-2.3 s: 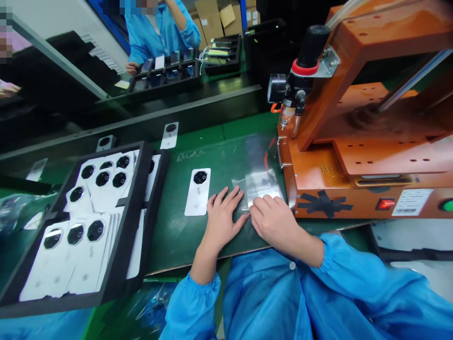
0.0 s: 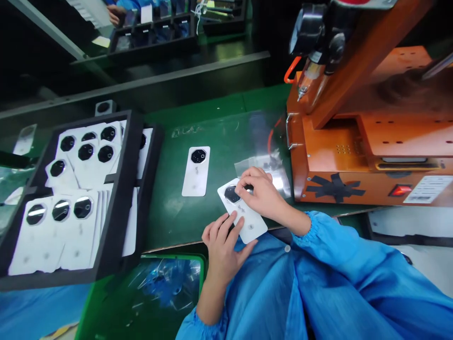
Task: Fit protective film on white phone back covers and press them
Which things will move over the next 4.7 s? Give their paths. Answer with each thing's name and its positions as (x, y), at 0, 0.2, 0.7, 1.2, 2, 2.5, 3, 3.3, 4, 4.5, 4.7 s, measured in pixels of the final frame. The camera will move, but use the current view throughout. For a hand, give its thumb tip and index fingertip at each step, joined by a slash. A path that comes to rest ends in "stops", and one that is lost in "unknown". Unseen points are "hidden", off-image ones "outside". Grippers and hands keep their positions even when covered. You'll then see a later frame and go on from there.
white phone back cover: (242, 211) (240, 210) (240, 208) (241, 209) (243, 213) (414, 254) outside (440, 177) (390, 152) (385, 153) (385, 153)
left hand: (252, 237)/(244, 220) (254, 236)/(244, 220) (254, 236)/(243, 220) (253, 236)/(243, 220) (237, 238)/(244, 225) (303, 184)/(305, 171) (431, 153)/(396, 152) (445, 110)/(423, 113) (322, 243)/(323, 253) (317, 224)/(314, 228) (318, 222)/(315, 226)
right hand: (239, 189)/(238, 193) (236, 191)/(236, 196) (237, 186)/(238, 191) (238, 187)/(239, 192) (255, 245)/(246, 229) (443, 295)/(450, 278) outside outside/(438, 194) (400, 160)/(391, 147) outside outside

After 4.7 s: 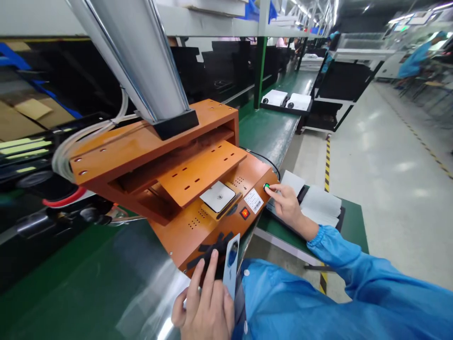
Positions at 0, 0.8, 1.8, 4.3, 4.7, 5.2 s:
white phone back cover: (231, 266) (308, 228) (287, 245) hidden hidden hidden
left hand: (221, 287)/(223, 293) (268, 319)/(275, 307) (133, 329)/(128, 317) outside outside outside
right hand: (277, 196)/(266, 188) (309, 223)/(313, 226) (135, 320)/(129, 321) unknown

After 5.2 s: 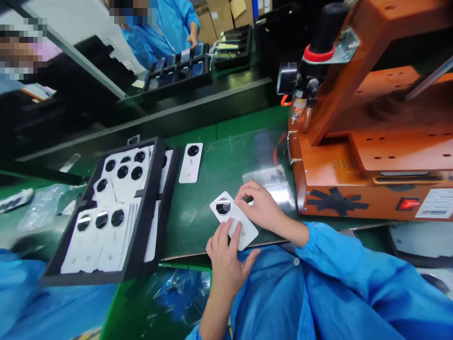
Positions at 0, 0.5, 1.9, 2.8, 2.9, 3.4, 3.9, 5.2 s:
white phone back cover: (234, 220) (237, 222) (238, 223) (240, 220) (263, 228) (439, 258) outside (377, 162)
left hand: (254, 247)/(244, 224) (254, 246)/(239, 228) (254, 246)/(239, 229) (254, 249)/(248, 223) (253, 257)/(248, 211) (339, 182)/(332, 178) (395, 189)/(368, 181) (329, 264)/(330, 275)
right hand: (240, 202)/(238, 206) (227, 202)/(227, 206) (228, 197)/(229, 202) unknown

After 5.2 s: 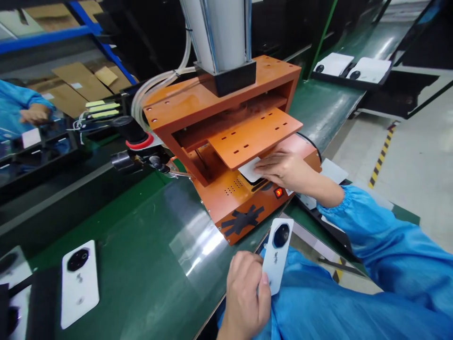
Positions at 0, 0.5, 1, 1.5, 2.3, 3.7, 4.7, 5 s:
white phone back cover: (277, 255) (266, 237) (279, 251) (342, 224) stops
white phone back cover: hidden hidden hidden hidden (36, 247) (36, 247) (70, 216) (106, 250)
left hand: (260, 274)/(266, 284) (253, 256)/(255, 261) (265, 270)/(270, 273) (286, 285)/(292, 278) (207, 319)/(203, 297) (186, 248)/(163, 231) (76, 206)/(63, 210) (90, 265)/(84, 244)
right hand: (260, 175)/(253, 173) (317, 181)/(310, 168) (308, 240)/(301, 222) (346, 221)/(347, 220) (233, 287)/(222, 291) (208, 288)/(198, 297) (219, 279)/(216, 291) (220, 283)/(214, 289)

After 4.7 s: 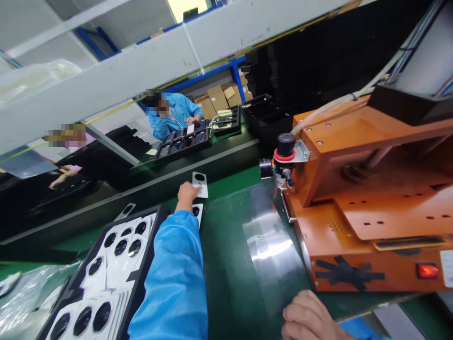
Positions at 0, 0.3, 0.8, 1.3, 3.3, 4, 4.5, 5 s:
white phone back cover: (200, 185) (218, 224) (244, 298) (245, 294) hidden outside outside outside
left hand: (203, 180)/(197, 179) (208, 228)/(208, 211) (254, 333)/(231, 300) (262, 332)/(252, 309) unknown
right hand: (295, 323)/(289, 334) (293, 328)/(289, 331) (244, 260)/(243, 266) (237, 267)/(238, 273) unknown

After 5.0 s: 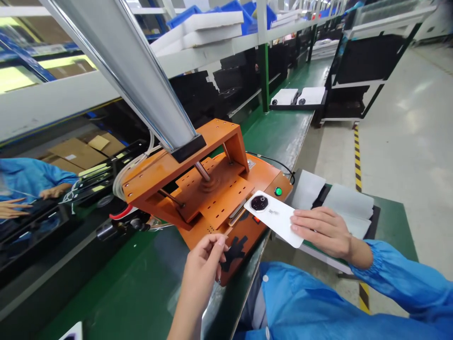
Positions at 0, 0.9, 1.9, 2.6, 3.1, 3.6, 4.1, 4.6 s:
white phone back cover: hidden hidden (247, 273) (275, 274) (331, 231) (318, 238) (293, 251) (293, 251)
white phone back cover: (275, 216) (257, 197) (234, 203) (234, 203) hidden hidden hidden hidden
right hand: (308, 232)/(293, 229) (265, 204)/(254, 204) (264, 200)/(255, 192) (295, 291)/(281, 257) (333, 225)/(337, 227) (303, 238)/(299, 232) outside (176, 325)/(158, 327)

